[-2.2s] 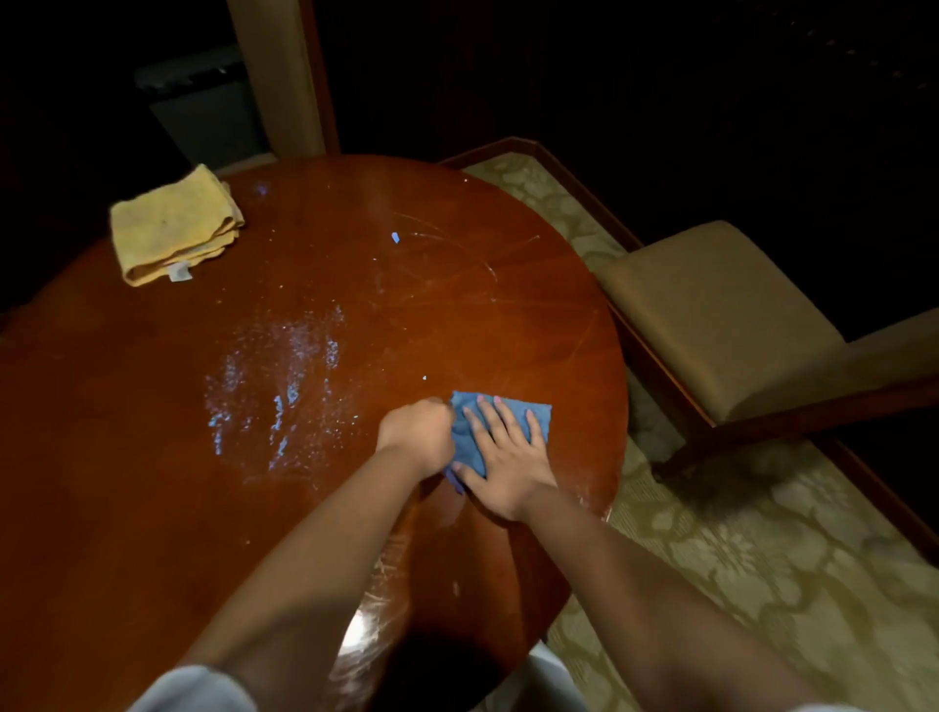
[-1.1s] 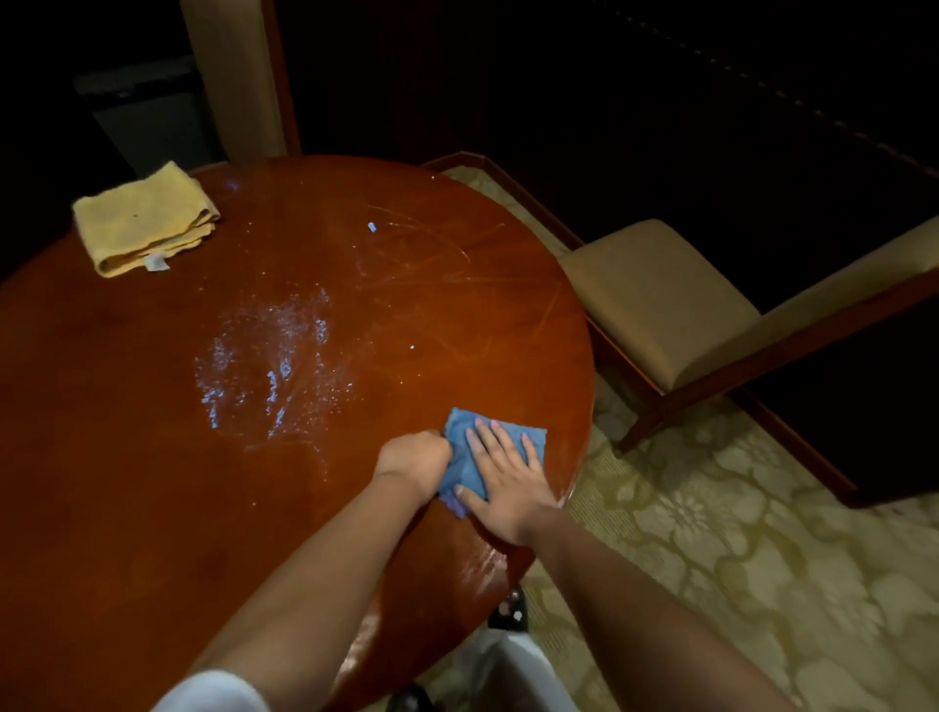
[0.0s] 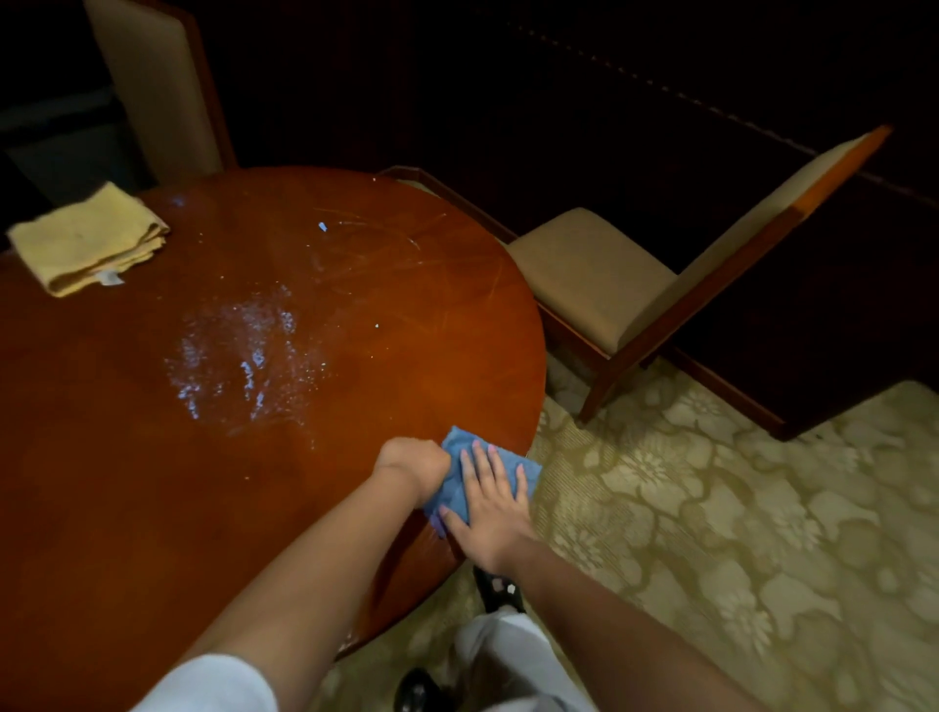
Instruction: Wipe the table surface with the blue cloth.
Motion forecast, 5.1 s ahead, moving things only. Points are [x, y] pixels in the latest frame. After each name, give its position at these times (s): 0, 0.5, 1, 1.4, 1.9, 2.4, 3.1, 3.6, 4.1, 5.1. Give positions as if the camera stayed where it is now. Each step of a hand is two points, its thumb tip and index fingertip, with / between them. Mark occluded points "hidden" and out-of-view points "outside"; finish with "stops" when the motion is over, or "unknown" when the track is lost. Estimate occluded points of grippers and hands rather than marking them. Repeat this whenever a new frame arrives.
blue cloth: [477, 479] [475, 461] [498, 369] [503, 300] [476, 256] [506, 296] [483, 357] [439, 281] [417, 244] [456, 367]
left hand: [423, 464]/[426, 463] [422, 456]/[423, 458] [449, 363]/[450, 369] [462, 305]/[460, 312] [449, 267]/[448, 272] [469, 307]/[465, 311] [447, 381]/[445, 382] [406, 294]/[408, 302] [389, 263]/[392, 267] [417, 383]/[413, 389]
right hand: [443, 505]/[466, 445] [438, 488]/[456, 427] [476, 385]/[475, 347] [492, 307]/[479, 284] [467, 270]/[453, 244] [496, 307]/[479, 284] [473, 377]/[452, 341] [428, 298]/[413, 271] [408, 259]/[393, 234] [443, 394]/[426, 354]

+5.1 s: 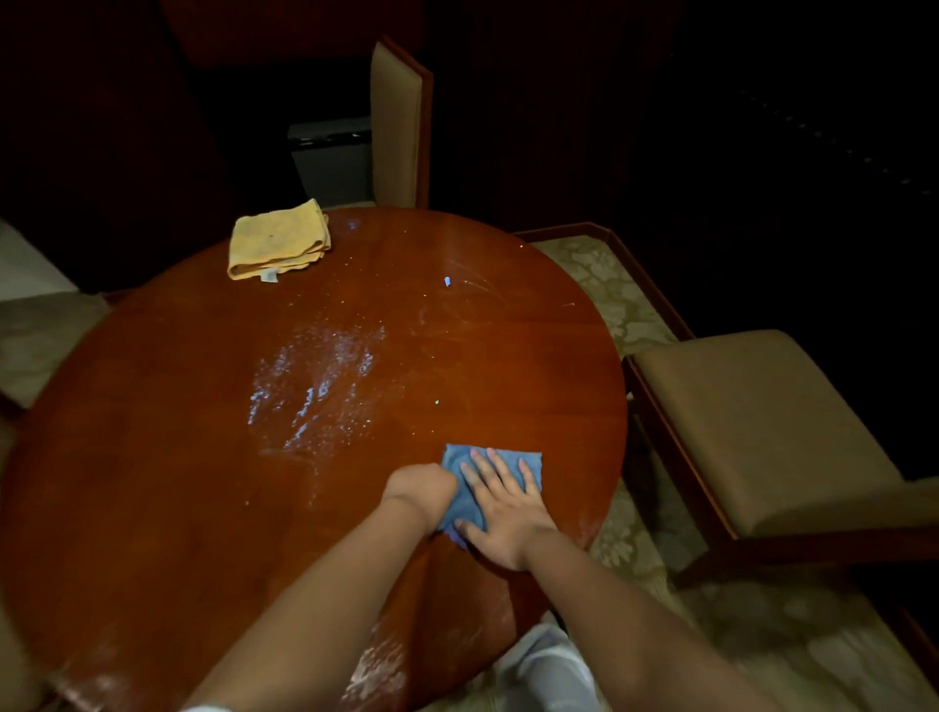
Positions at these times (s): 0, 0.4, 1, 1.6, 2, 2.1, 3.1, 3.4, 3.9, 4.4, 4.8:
blue cloth: [487, 489] [492, 448] [501, 319] [568, 319] [563, 415] [554, 440] [559, 464] [576, 392] [579, 327] [587, 360] [570, 336]
left hand: [433, 490]/[432, 491] [445, 446]/[445, 448] [468, 325]/[468, 326] [529, 319]/[530, 322] [520, 414]/[519, 414] [509, 438]/[509, 435] [517, 454]/[522, 452] [541, 390]/[538, 387] [551, 328]/[547, 330] [563, 372]/[553, 370] [543, 343]/[538, 345]
right hand: [455, 514]/[465, 458] [465, 471]/[469, 420] [486, 335]/[480, 304] [549, 334]/[551, 302] [539, 430]/[544, 389] [529, 457]/[533, 411] [531, 483]/[536, 431] [559, 406]/[552, 369] [563, 344]/[555, 311] [569, 380]/[561, 345] [554, 356]/[545, 322]

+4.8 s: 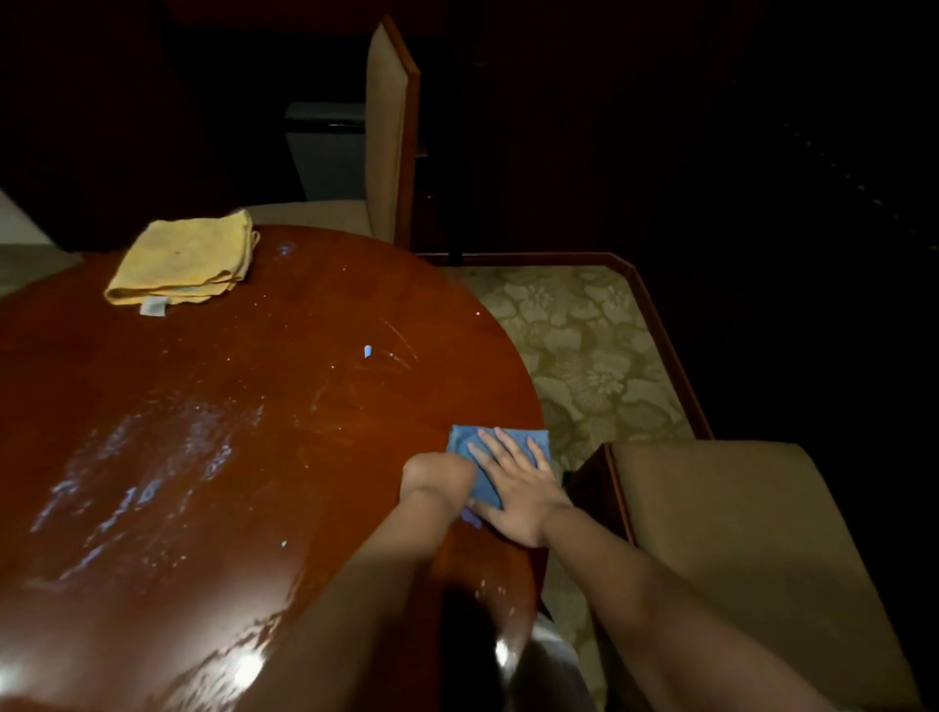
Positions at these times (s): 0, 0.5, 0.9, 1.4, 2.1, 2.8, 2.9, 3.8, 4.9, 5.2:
blue cloth: [494, 468] [470, 336] [456, 311] [486, 354] [477, 315] [412, 301] [401, 310] [434, 402] [422, 313] [420, 323]
left hand: [450, 480]/[450, 473] [438, 342]/[435, 346] [431, 321]/[428, 327] [448, 355]/[447, 366] [445, 304]/[452, 303] [378, 293]/[378, 296] [366, 305]/[366, 307] [393, 428]/[396, 438] [376, 330]/[370, 328] [383, 340]/[379, 344]
right hand: [466, 494]/[470, 437] [457, 367]/[449, 324] [446, 334]/[429, 306] [471, 388]/[469, 358] [453, 338]/[471, 308] [396, 322]/[386, 294] [386, 332]/[375, 303] [429, 434]/[398, 396] [415, 325]/[388, 320] [399, 337]/[392, 334]

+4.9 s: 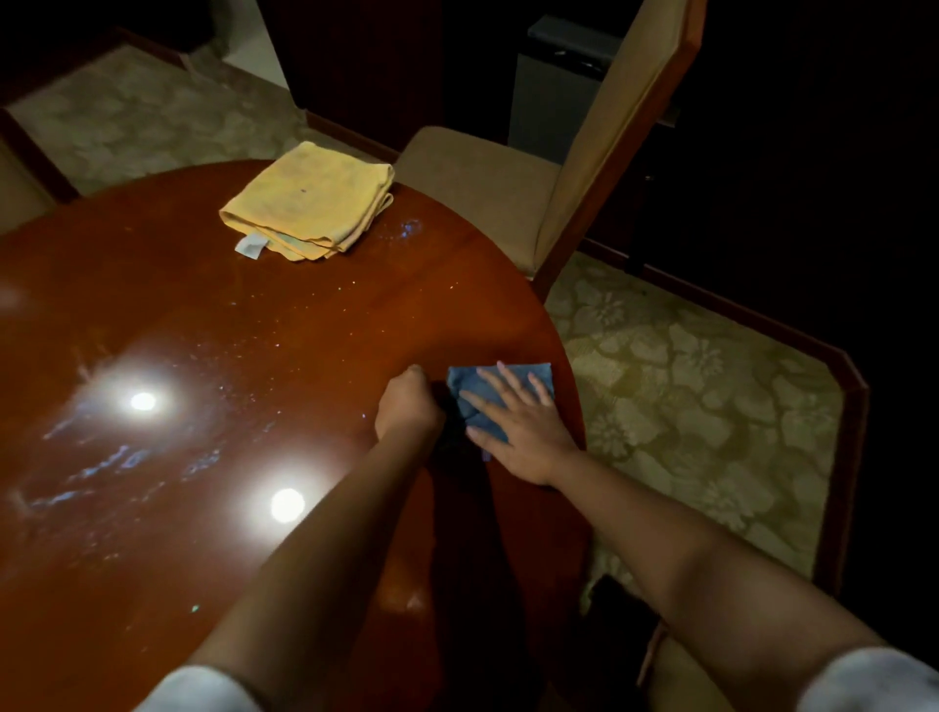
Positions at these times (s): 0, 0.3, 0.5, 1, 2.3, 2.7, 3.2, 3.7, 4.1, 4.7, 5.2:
blue cloth: [497, 405] [488, 416] [459, 459] [363, 610] [422, 420] [487, 548] [519, 519] [513, 406] [516, 424] [508, 419] [497, 357]
left hand: [433, 397]/[427, 394] [429, 420]/[421, 426] [394, 461]/[397, 471] [268, 645]/[282, 635] [365, 433]/[369, 423] [428, 574]/[436, 547] [467, 528]/[475, 476] [493, 402]/[480, 384] [511, 440]/[493, 388] [507, 427]/[483, 378] [496, 363]/[473, 321]
right hand: [471, 430]/[459, 385] [456, 419]/[457, 402] [428, 470]/[431, 444] [335, 663]/[343, 613] [391, 436]/[391, 389] [457, 583]/[461, 536] [486, 532]/[497, 485] [503, 417]/[504, 366] [521, 413]/[524, 391] [511, 407]/[511, 385] [496, 361]/[495, 333]

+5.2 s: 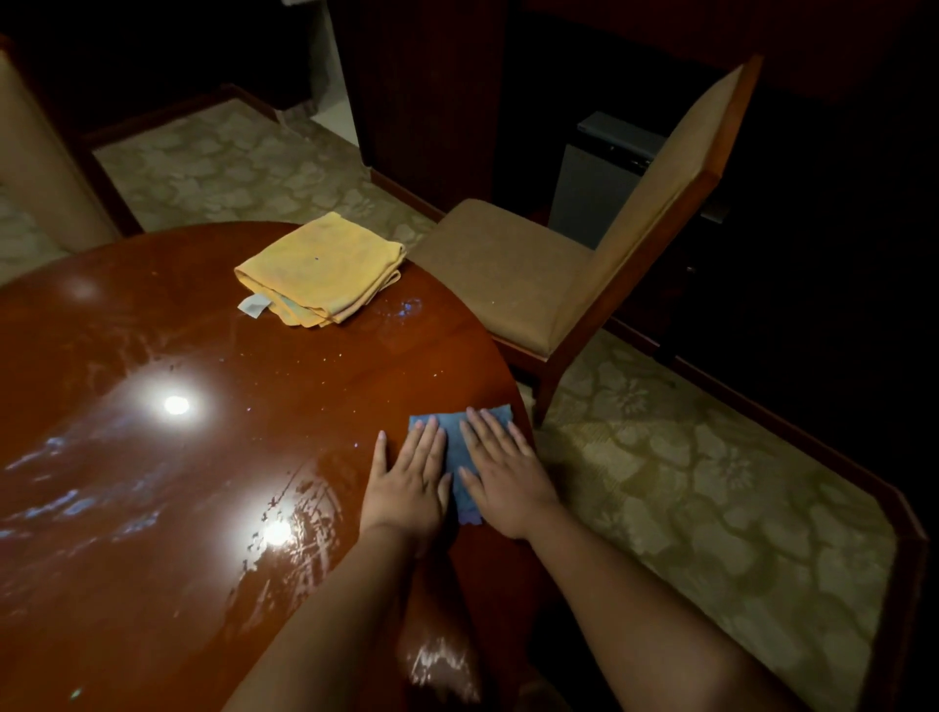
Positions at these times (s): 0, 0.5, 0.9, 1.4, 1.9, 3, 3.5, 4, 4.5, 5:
blue cloth: [462, 461] [472, 573] [470, 559] [453, 390] [447, 359] [471, 471] [438, 329] [432, 332] [419, 326] [393, 349]
left hand: [451, 475]/[442, 419] [463, 584]/[451, 520] [463, 567]/[451, 507] [446, 391]/[432, 352] [439, 360]/[426, 325] [468, 469]/[455, 422] [433, 332]/[414, 302] [427, 331]/[415, 309] [425, 326]/[398, 315] [399, 347]/[370, 348]
right hand: [462, 464]/[472, 429] [475, 565]/[488, 526] [472, 546]/[487, 522] [452, 390]/[454, 350] [444, 355]/[449, 318] [476, 475]/[480, 419] [443, 323]/[431, 294] [439, 320]/[447, 291] [422, 301]/[399, 281] [371, 327]/[349, 318]

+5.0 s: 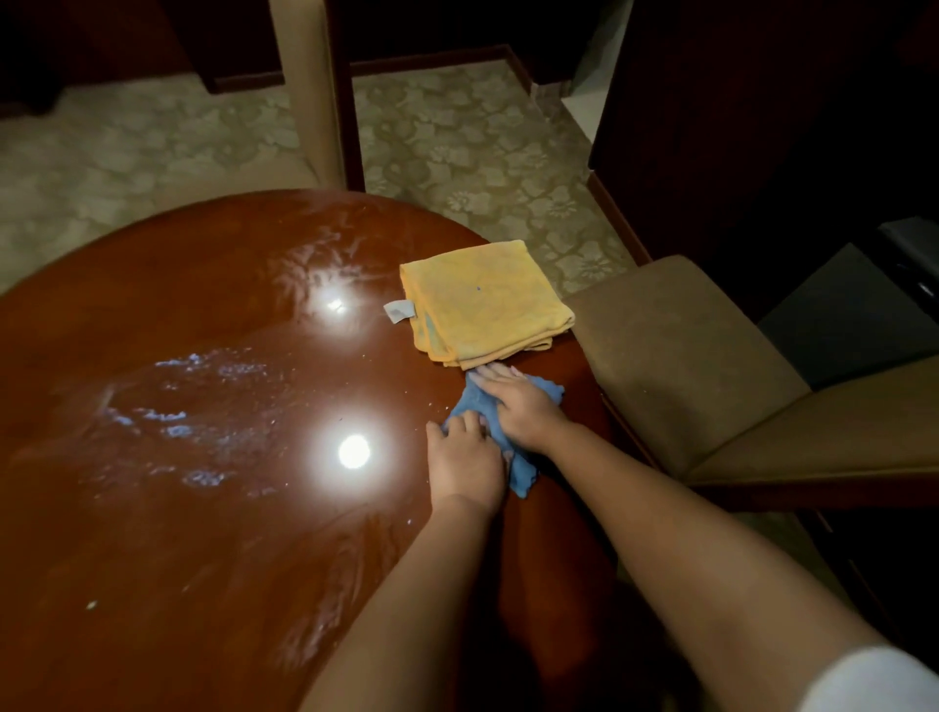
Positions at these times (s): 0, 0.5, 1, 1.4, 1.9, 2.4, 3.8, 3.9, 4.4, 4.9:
blue cloth: [502, 430] [462, 455] [424, 518] [374, 575] [373, 517] [381, 422] [316, 500] [318, 490] [245, 626] [178, 675]
left hand: [507, 441]/[479, 417] [463, 474]/[441, 468] [406, 546]/[398, 504] [352, 600]/[353, 530] [352, 525]/[358, 465] [367, 429]/[363, 388] [299, 522]/[298, 462] [302, 511]/[300, 453] [221, 657]/[232, 573] [154, 697]/[181, 603]
right hand: [492, 394]/[477, 368] [452, 423]/[420, 411] [422, 479]/[395, 462] [361, 561]/[386, 513] [353, 505]/[394, 442] [361, 412]/[374, 367] [292, 486]/[310, 432] [300, 477]/[311, 424] [234, 614]/[256, 541] [157, 680]/[210, 588]

